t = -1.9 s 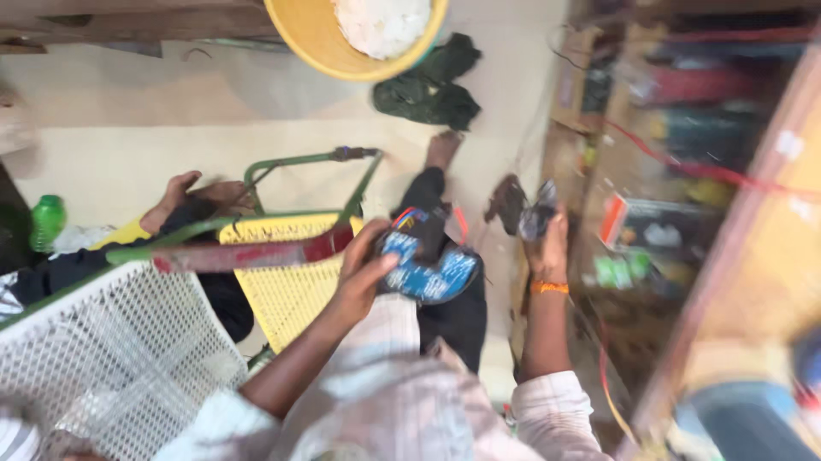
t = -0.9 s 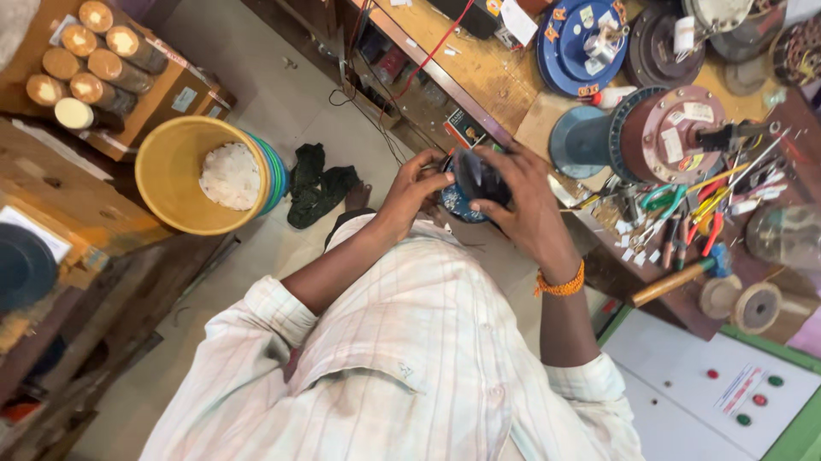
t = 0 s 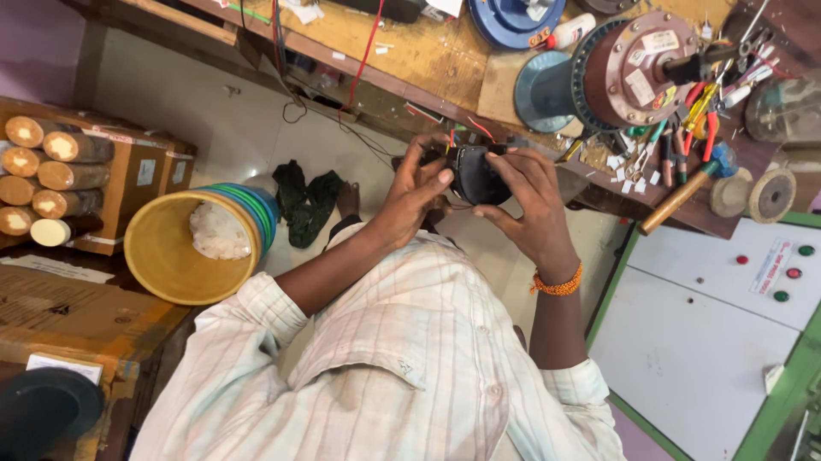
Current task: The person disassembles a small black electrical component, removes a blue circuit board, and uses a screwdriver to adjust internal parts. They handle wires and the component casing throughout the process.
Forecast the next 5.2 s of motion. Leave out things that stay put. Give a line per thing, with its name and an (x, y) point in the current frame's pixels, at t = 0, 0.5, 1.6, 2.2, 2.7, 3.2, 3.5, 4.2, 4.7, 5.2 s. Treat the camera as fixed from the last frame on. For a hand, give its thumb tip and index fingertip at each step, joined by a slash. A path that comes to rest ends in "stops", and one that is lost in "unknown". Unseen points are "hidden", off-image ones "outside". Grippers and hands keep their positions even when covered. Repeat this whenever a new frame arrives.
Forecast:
black plastic cover: (482, 174) (526, 164) (536, 201) (538, 203) (540, 207) (572, 207) (575, 211) (586, 210) (597, 216) (634, 193)
blue circuit board in black casing with wires: (467, 172) (520, 157) (539, 190) (540, 193) (542, 197) (572, 200) (575, 203) (586, 203) (598, 209) (638, 183)
left hand: (449, 171)/(445, 136) (498, 176)/(485, 123) (518, 207)/(516, 157) (518, 215)/(526, 176) (512, 230)/(513, 188) (538, 244)/(574, 196) (572, 242)/(623, 188) (593, 232)/(632, 184) (610, 243)/(646, 198) (624, 224)/(674, 180)
right hand: (477, 211)/(496, 156) (545, 179)/(571, 143) (561, 235)/(578, 193) (584, 232)/(568, 183) (584, 232)/(575, 171) (571, 227)/(573, 175) (589, 236)/(575, 177) (586, 242)/(584, 176) (564, 225)/(596, 192) (618, 204)/(616, 168)

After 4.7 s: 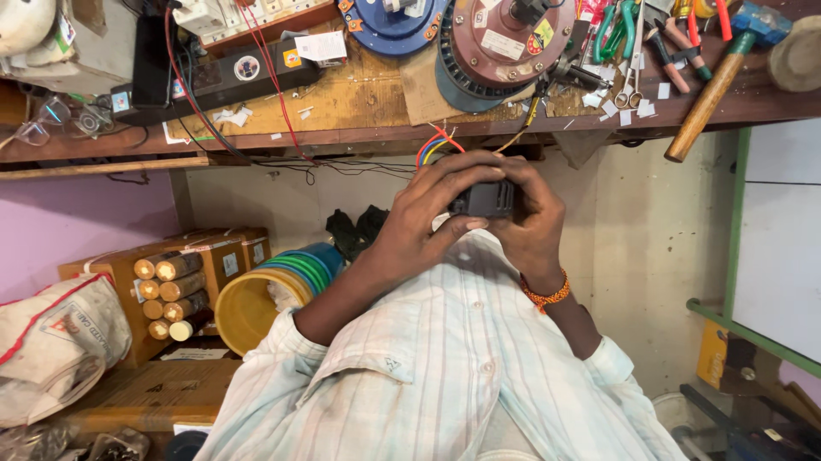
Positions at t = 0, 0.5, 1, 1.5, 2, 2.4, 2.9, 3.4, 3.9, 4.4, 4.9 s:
black plastic cover: (480, 200) (495, 167) (467, 207) (467, 197) (485, 179) (496, 196) (491, 171) (461, 202) (470, 223) (466, 197) (451, 169)
blue circuit board in black casing with wires: (478, 192) (494, 156) (466, 195) (465, 185) (481, 170) (494, 185) (488, 159) (460, 190) (469, 212) (464, 185) (449, 157)
left hand: (485, 226)/(494, 173) (474, 209)/(468, 161) (440, 237)/(419, 173) (438, 223)/(419, 171) (465, 227)/(437, 161) (480, 234)/(457, 180) (484, 203)/(444, 145) (439, 230)/(405, 170) (442, 239)/(429, 198) (427, 219)/(411, 160) (393, 195)/(371, 148)
right hand: (468, 214)/(491, 170) (505, 177)/(506, 137) (487, 221)/(509, 148) (482, 220)/(505, 153) (522, 191)/(510, 135) (512, 207)/(495, 141) (505, 189)/(484, 135) (465, 217)/(499, 164) (461, 242)/(497, 195) (473, 225)/(502, 160) (472, 187)/(491, 137)

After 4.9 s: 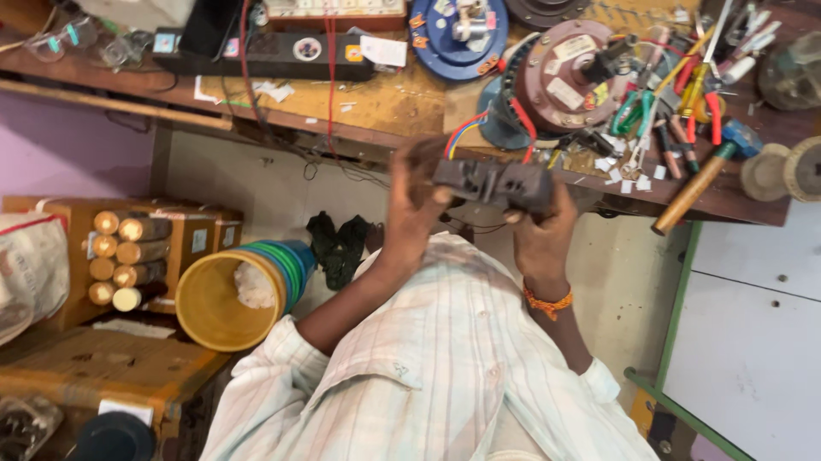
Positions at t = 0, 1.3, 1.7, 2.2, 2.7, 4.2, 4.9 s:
black plastic cover: (494, 187) (502, 211) (477, 200) (459, 188) (441, 199) (281, 316) (323, 264)
blue circuit board in black casing with wires: (495, 177) (490, 209) (477, 204) (460, 193) (444, 199) (280, 312) (322, 259)
left hand: (447, 195)/(430, 149) (435, 227)/(428, 175) (419, 170)/(428, 146) (448, 188)/(442, 145) (415, 202)/(407, 160) (242, 321)/(245, 306) (290, 270)/(283, 261)
right hand: (503, 210)/(526, 171) (536, 216)/(508, 182) (496, 204)/(442, 199) (514, 193)/(476, 183) (486, 207)/(474, 189) (407, 85)/(407, 80) (405, 66)/(403, 63)

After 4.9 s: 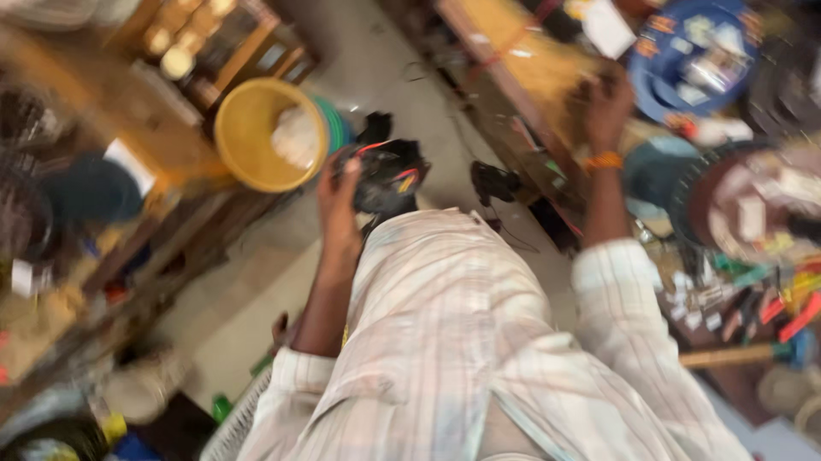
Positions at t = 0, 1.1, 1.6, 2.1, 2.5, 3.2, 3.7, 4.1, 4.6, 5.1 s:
black plastic cover: (382, 179) (484, 196) (492, 216) (502, 231) (487, 240) (488, 240) (484, 228) (501, 220) (496, 210) (489, 215)
blue circuit board in black casing with wires: (385, 174) (488, 197) (498, 216) (506, 231) (491, 241) (488, 245) (482, 232) (498, 223) (495, 214) (489, 217)
left hand: (352, 164)/(350, 148) (478, 172)/(489, 153) (502, 203)/(500, 174) (506, 220)/(514, 190) (506, 195)/(501, 196) (482, 234)/(504, 188) (491, 206)/(500, 192) (499, 203)/(514, 176) (503, 189)/(512, 166) (496, 190)/(498, 173)
right hand: (599, 54)/(600, 50) (561, 177)/(561, 172) (521, 191)/(523, 184) (527, 208)/(554, 190) (508, 208)/(534, 213) (502, 218)/(514, 193) (529, 219)/(526, 208) (672, 293)/(667, 285) (764, 279)/(759, 272) (809, 342)/(801, 335)

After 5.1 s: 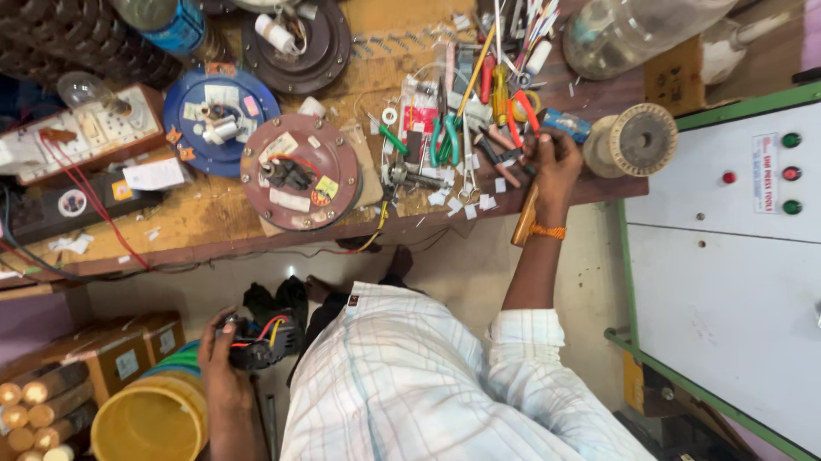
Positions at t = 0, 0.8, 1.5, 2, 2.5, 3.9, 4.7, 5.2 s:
black plastic cover: (257, 338) (230, 391) (247, 398) (230, 409) (206, 414) (207, 391) (207, 397) (196, 410)
blue circuit board in black casing with wires: (259, 339) (231, 393) (251, 400) (234, 409) (211, 413) (211, 390) (212, 396) (201, 410)
long yellow screwdriver with green handle: (473, 77) (473, 77) hidden hidden (399, 247) (359, 295) (320, 304) (296, 310)
left hand: (229, 328)/(227, 310) (187, 376)/(203, 350) (215, 384)/(225, 358) (218, 407)/(219, 359) (189, 409)/(198, 372) (199, 382)/(194, 349) (203, 386)/(157, 338) (193, 403)/(140, 338)
right hand: (539, 131)/(534, 131) (463, 133)/(455, 117) (485, 105)/(484, 78) unknown

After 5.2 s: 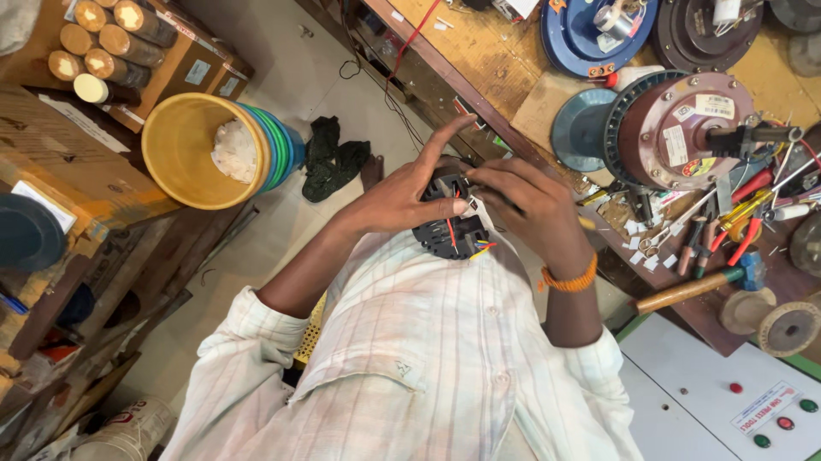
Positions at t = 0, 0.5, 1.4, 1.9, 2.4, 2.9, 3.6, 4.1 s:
black plastic cover: (450, 215) (449, 216) (452, 209) (433, 198) (450, 188) (465, 202) (471, 207) (473, 204)
blue circuit board in black casing with wires: (455, 219) (454, 220) (456, 213) (436, 200) (453, 192) (470, 206) (477, 211) (479, 207)
long yellow screwdriver with green handle: (564, 218) (505, 196) (502, 187) (553, 176) (534, 172) (540, 187) (528, 175) (532, 168)
left hand: (465, 209)/(464, 117) (463, 210)/(471, 114) (454, 200)/(460, 102) (439, 173)/(443, 94) (460, 167)/(461, 75) (473, 194)/(474, 95) (484, 196)/(489, 92) (488, 189)/(491, 83)
right hand: (484, 202)/(483, 181) (477, 184)/(477, 176) (471, 180)/(469, 162) (463, 170)/(461, 153) (541, 123)/(540, 120) (541, 151)/(541, 147) (497, 169)/(505, 163) (496, 158)/(506, 155)

